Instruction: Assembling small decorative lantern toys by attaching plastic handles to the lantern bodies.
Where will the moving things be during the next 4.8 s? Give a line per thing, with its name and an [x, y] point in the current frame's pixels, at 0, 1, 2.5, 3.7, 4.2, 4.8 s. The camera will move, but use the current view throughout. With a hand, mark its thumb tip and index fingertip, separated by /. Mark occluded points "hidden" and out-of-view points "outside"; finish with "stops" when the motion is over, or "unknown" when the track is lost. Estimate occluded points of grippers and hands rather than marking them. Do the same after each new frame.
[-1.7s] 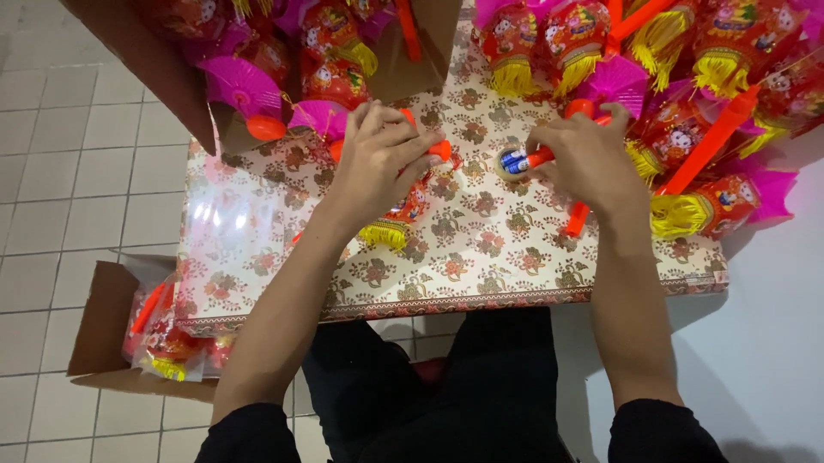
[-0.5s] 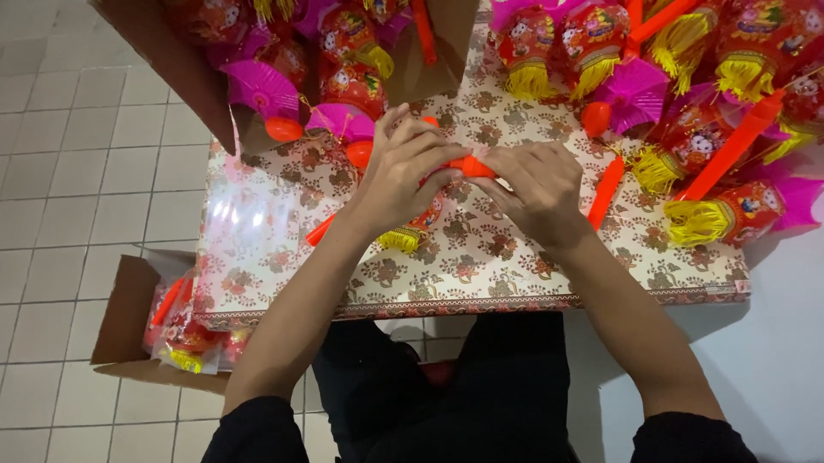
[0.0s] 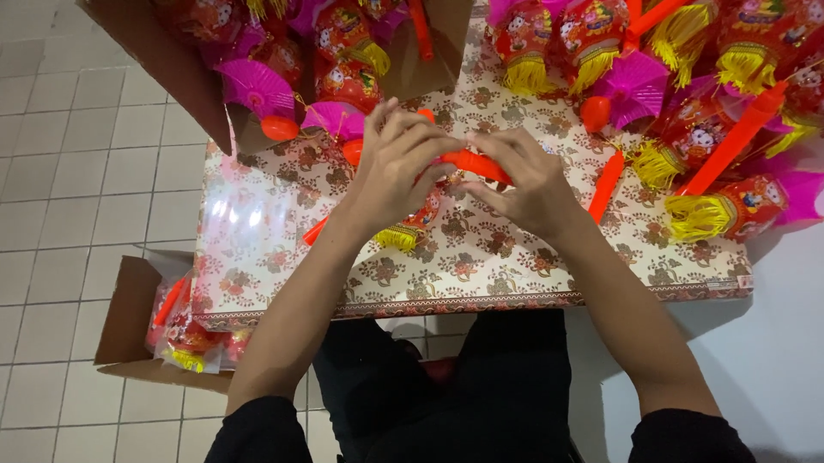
red lantern with pink roof and yellow tassels: [415, 215] [415, 215] [416, 198] [438, 127] [428, 119] [424, 144]
orange plastic lantern handle: [479, 165] [476, 154] [496, 129] [507, 99] [492, 82] [492, 126]
left hand: [461, 167]/[461, 149] [452, 156]/[452, 135] [448, 165]/[390, 120] [441, 147]/[371, 45] [418, 136]/[353, 47] [401, 149]/[361, 48]
right hand: [464, 173]/[472, 142] [472, 165]/[485, 142] [490, 149]/[496, 125] [485, 143]/[483, 115] [459, 181]/[461, 197] [436, 206]/[434, 184]

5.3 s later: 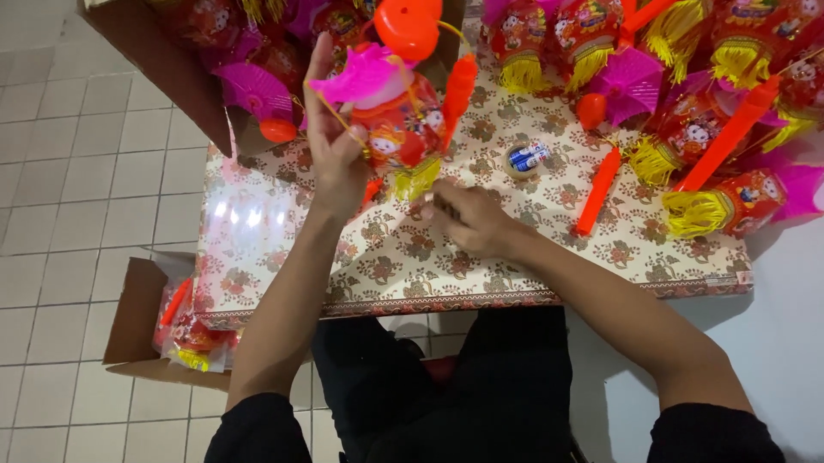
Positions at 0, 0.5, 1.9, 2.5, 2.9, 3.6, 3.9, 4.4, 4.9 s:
red lantern with pink roof and yellow tassels: [393, 118] [405, 112] [427, 125] [419, 124] [403, 111] [412, 114] [400, 109] [429, 137] [390, 121]
orange plastic lantern handle: [457, 95] [463, 65] [488, 77] [483, 80] [462, 61] [461, 59] [452, 54] [499, 110] [455, 105]
left hand: [370, 127]/[325, 42] [389, 128]/[328, 51] [410, 142]/[346, 60] [404, 135]/[344, 61] [397, 126]/[326, 61] [415, 133]/[327, 72] [396, 121]/[314, 67] [409, 142]/[359, 68] [361, 129]/[323, 54]
right hand: [428, 212]/[416, 200] [434, 199]/[431, 214] [440, 198]/[433, 195] [447, 199]/[440, 200] [429, 206]/[428, 206] [449, 177]/[452, 169] [441, 188]/[442, 192] [451, 194]/[451, 203] [444, 183]/[447, 191]

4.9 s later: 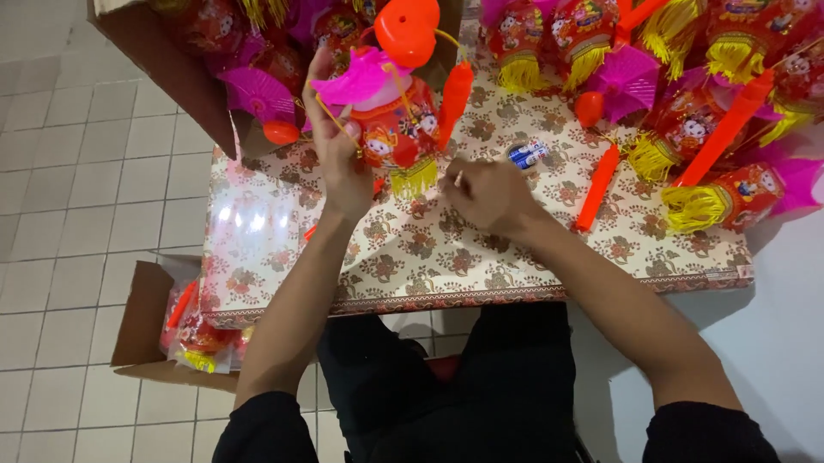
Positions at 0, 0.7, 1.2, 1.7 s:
red lantern with pink roof and yellow tassels: [390, 120] [485, 92] outside outside
orange plastic lantern handle: [453, 103] [562, 122] outside outside
left hand: [362, 127]/[325, 55] [477, 118]/[437, 74] [789, 185]/[776, 95] [822, 159]/[823, 89]
right hand: [445, 181]/[448, 189] [557, 130]/[572, 110] outside outside

